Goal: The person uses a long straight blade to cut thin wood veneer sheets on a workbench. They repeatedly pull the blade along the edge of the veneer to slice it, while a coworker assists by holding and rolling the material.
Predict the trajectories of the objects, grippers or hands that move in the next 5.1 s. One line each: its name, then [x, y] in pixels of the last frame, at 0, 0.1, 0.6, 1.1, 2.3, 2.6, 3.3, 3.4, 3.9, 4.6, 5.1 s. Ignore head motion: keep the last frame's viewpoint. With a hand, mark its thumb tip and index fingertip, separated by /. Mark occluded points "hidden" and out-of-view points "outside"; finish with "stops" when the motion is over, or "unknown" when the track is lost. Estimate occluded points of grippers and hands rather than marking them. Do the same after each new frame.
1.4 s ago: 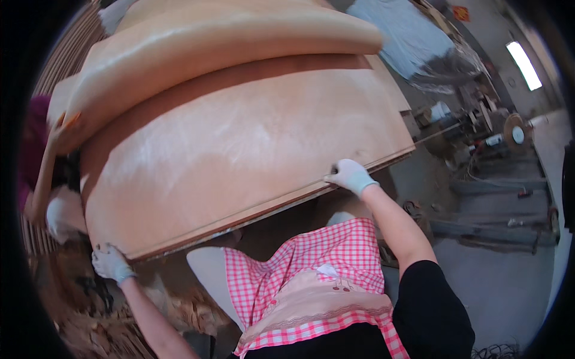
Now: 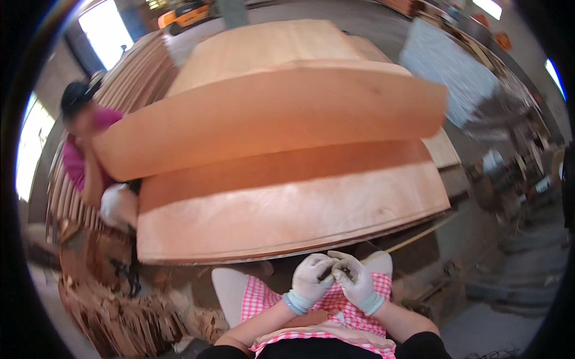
long thin brown tape strip: [395, 247] [375, 257] [263, 260] [225, 256] [381, 230] [489, 201] [363, 265] [298, 282] [288, 280] [226, 257] [230, 252]
left hand: [337, 273]/[335, 263] [325, 275]/[325, 268] [195, 259]/[192, 261] [151, 251]/[151, 251] [316, 237]/[301, 209] [318, 236]/[304, 207] [301, 280]/[299, 278] [286, 282]/[284, 281] [269, 278]/[269, 276] [158, 253]/[159, 256] [154, 252]/[153, 251]
right hand: [334, 274]/[333, 269] [321, 277]/[321, 273] [365, 249]/[365, 250] [343, 239]/[350, 236] [437, 212]/[436, 210] [452, 209]/[453, 211] [307, 285]/[304, 274] [308, 286]/[309, 283] [313, 284]/[313, 282] [347, 241]/[353, 238] [333, 236]/[340, 235]

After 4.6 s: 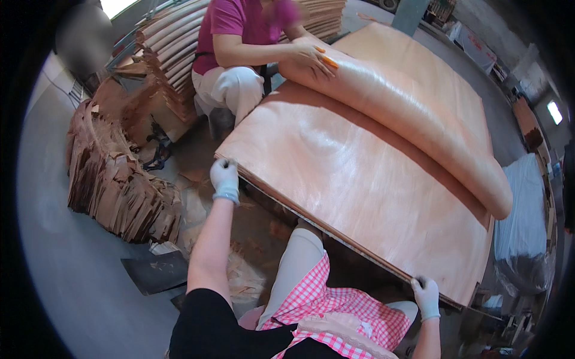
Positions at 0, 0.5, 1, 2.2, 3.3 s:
long thin brown tape strip: [319, 223] [319, 220] [371, 252] [452, 302] [327, 224]
left hand: [234, 161]/[232, 165] [225, 156]/[224, 154] [328, 203]/[322, 178] [402, 292]/[408, 279] [229, 155]/[229, 152]
right hand: [415, 280]/[417, 281] [406, 269]/[407, 270] [403, 269]/[408, 272] [418, 295]/[418, 292] [420, 279]/[424, 283]

